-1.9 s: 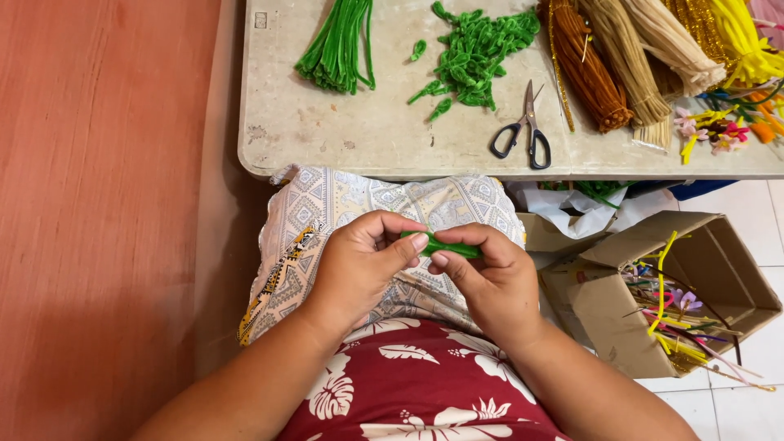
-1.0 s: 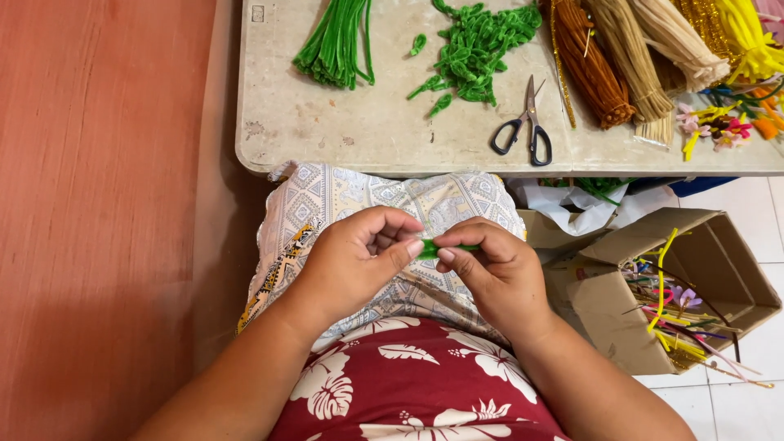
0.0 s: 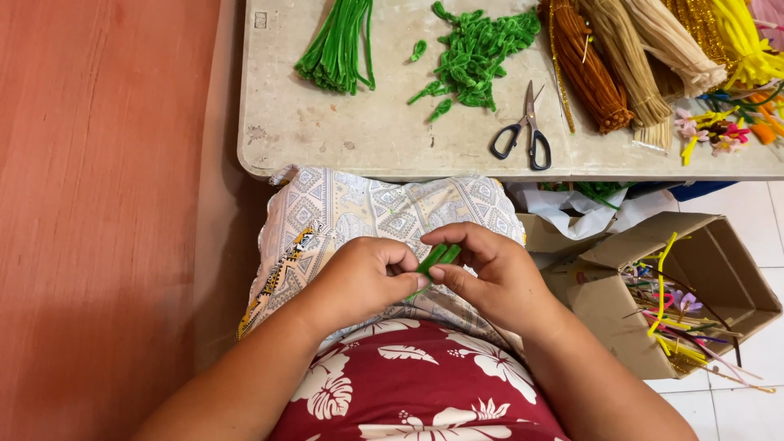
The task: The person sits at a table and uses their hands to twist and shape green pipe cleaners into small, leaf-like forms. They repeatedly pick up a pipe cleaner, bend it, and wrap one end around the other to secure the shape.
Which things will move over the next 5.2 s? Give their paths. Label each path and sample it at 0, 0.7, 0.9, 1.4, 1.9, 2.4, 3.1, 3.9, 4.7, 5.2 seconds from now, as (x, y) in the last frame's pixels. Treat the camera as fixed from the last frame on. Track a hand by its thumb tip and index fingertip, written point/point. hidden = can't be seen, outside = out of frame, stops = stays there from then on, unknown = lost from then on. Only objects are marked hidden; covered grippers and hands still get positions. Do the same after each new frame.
green pipe cleaner leaf: (437, 257) (429, 241) (435, 249) (446, 253) (442, 248) (443, 236) (450, 265) (461, 279) (449, 304) (453, 260)
left hand: (416, 282)/(415, 285) (427, 265)/(424, 267) (427, 274)/(426, 275) (428, 276)/(431, 274) (427, 270)/(429, 277) (433, 255)/(434, 268) (432, 277)/(429, 288) (440, 271)/(428, 285) (429, 304)/(415, 316) (436, 249)/(436, 266)
right hand: (434, 273)/(430, 237) (437, 256)/(438, 250) (437, 257)/(435, 243) (436, 264)/(437, 258) (444, 252)/(452, 208) (445, 246)/(450, 242) (444, 272)/(444, 273) (456, 272)/(454, 277) (450, 300)/(448, 299) (459, 266)/(458, 265)

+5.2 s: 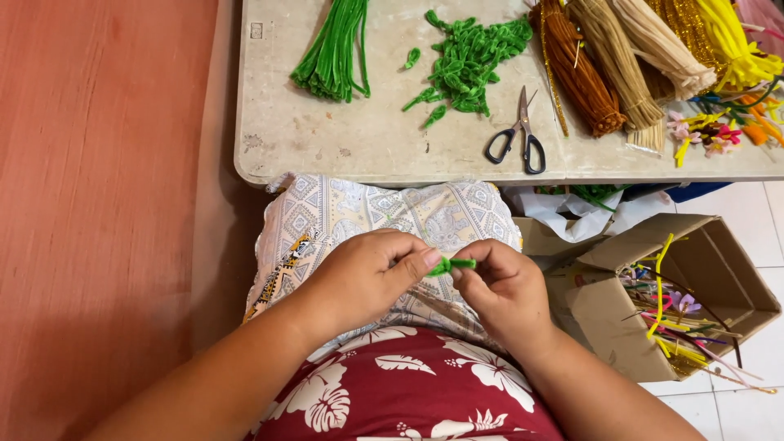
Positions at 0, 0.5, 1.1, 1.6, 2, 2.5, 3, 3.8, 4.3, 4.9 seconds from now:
green pipe cleaner leaf: (448, 265) (445, 276) (438, 287) (449, 280) (455, 294) (458, 277) (447, 292) (454, 290) (457, 292) (444, 293)
left hand: (431, 254)/(432, 271) (433, 268)/(433, 277) (441, 280)/(434, 299) (438, 286)/(442, 288) (449, 287)/(443, 304) (443, 285)/(428, 289) (440, 282)/(438, 301) (440, 293)/(435, 297) (440, 289)/(434, 311) (439, 284)/(433, 311)
right hand: (455, 271)/(454, 269) (466, 279)/(449, 266) (452, 293)/(453, 283) (466, 280)/(452, 280) (470, 291)/(466, 293) (481, 274)/(451, 272) (464, 297)/(459, 281) (462, 294)/(457, 284) (479, 302)/(462, 281) (453, 301)/(456, 291)

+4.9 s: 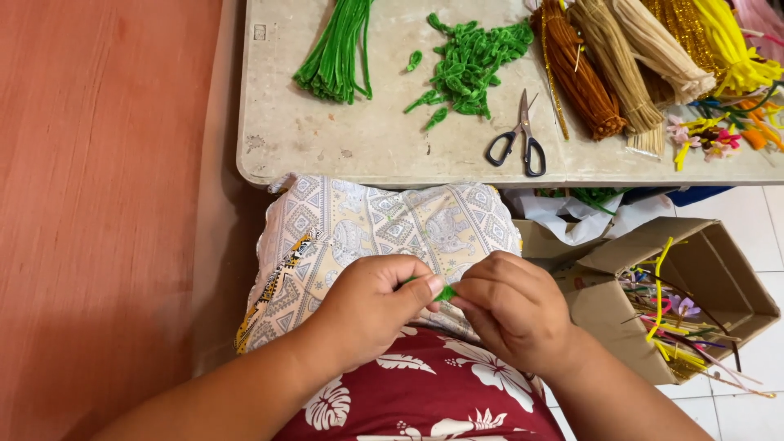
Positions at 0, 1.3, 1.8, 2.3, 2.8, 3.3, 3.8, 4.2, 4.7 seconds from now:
green pipe cleaner leaf: (445, 293) (446, 268) (418, 241) (461, 135) hidden hidden hidden hidden hidden
bunch of long green pipe cleaners: hidden hidden hidden (349, 6) (349, 6) (345, 13) outside outside outside
left hand: (440, 284)/(434, 310) (442, 239)/(461, 265) (405, 217)/(427, 224) (368, 199)/(372, 186) (326, 83)/(315, 56) (332, 84)/(327, 89) outside outside outside
right hand: (454, 300)/(457, 290) (459, 281)/(455, 265) (420, 257)/(422, 249) (466, 140)/(462, 150) (417, 168)/(435, 143) (414, 176)/(419, 158) (410, 181)/(413, 165) (412, 178)/(414, 169) (429, 174)/(425, 165)

